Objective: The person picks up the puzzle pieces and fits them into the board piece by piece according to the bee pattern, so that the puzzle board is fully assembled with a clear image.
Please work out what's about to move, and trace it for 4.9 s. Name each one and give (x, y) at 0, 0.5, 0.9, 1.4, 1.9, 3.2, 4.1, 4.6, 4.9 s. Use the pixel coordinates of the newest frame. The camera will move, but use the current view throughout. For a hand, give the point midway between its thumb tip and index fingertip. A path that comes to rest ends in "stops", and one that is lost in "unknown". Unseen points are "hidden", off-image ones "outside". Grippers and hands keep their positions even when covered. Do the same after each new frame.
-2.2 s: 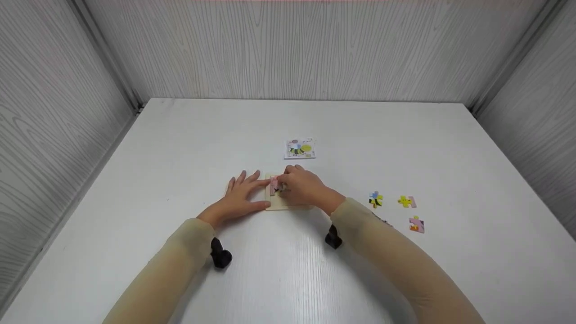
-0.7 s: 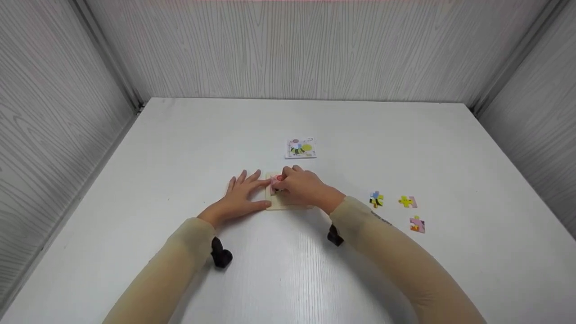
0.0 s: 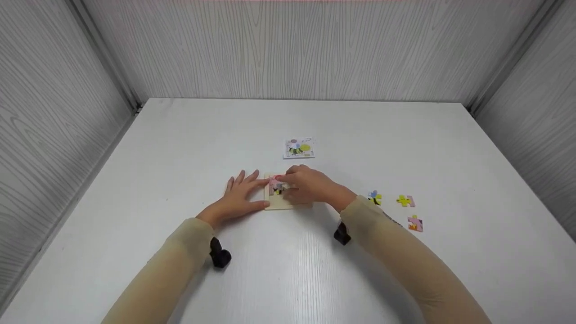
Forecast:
puzzle piece with blue wing and bee stripes: (374, 197) (374, 197) (374, 197) (374, 197) (374, 197) (373, 199) (342, 196) (320, 195) (311, 194)
right hand: (277, 184) (294, 181) (312, 178) (337, 177) (362, 188) (374, 198) (343, 194) (323, 193) (313, 192)

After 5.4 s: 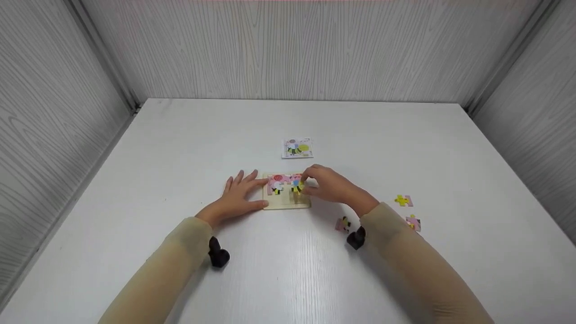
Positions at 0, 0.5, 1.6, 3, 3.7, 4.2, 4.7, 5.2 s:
puzzle piece with blue wing and bee stripes: (296, 186) (287, 188) stops
right hand: (298, 184) (289, 185) (286, 185) (283, 188) (283, 185) (283, 185) (288, 183) (304, 181)

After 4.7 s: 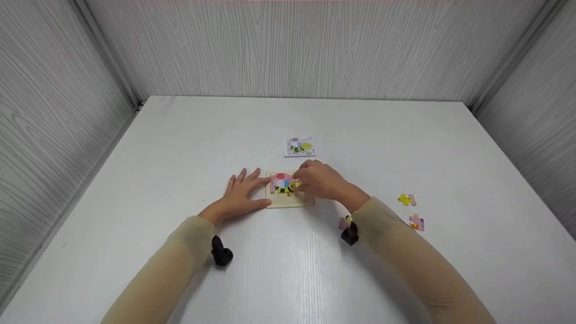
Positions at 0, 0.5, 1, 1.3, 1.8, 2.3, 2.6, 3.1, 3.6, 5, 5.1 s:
puzzle piece with yellow bee head: hidden hidden (407, 200) (407, 200) (407, 200) (407, 200) (407, 200) (407, 200) (405, 198) (334, 182) (329, 182)
right hand: (291, 182) (307, 179) (327, 180) (345, 182) (377, 180) (401, 186) (409, 192) (407, 197) (406, 196) (334, 180) (329, 180)

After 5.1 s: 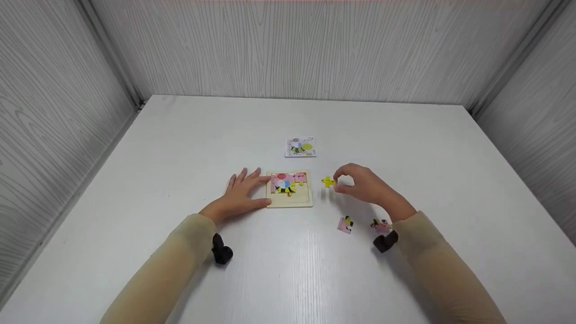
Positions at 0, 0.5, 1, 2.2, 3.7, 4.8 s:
puzzle piece with yellow bee head: (329, 182) (313, 183) (303, 185) (298, 186) stops
right hand: (329, 180) (314, 181) (303, 183) (300, 185) (296, 187) (294, 186)

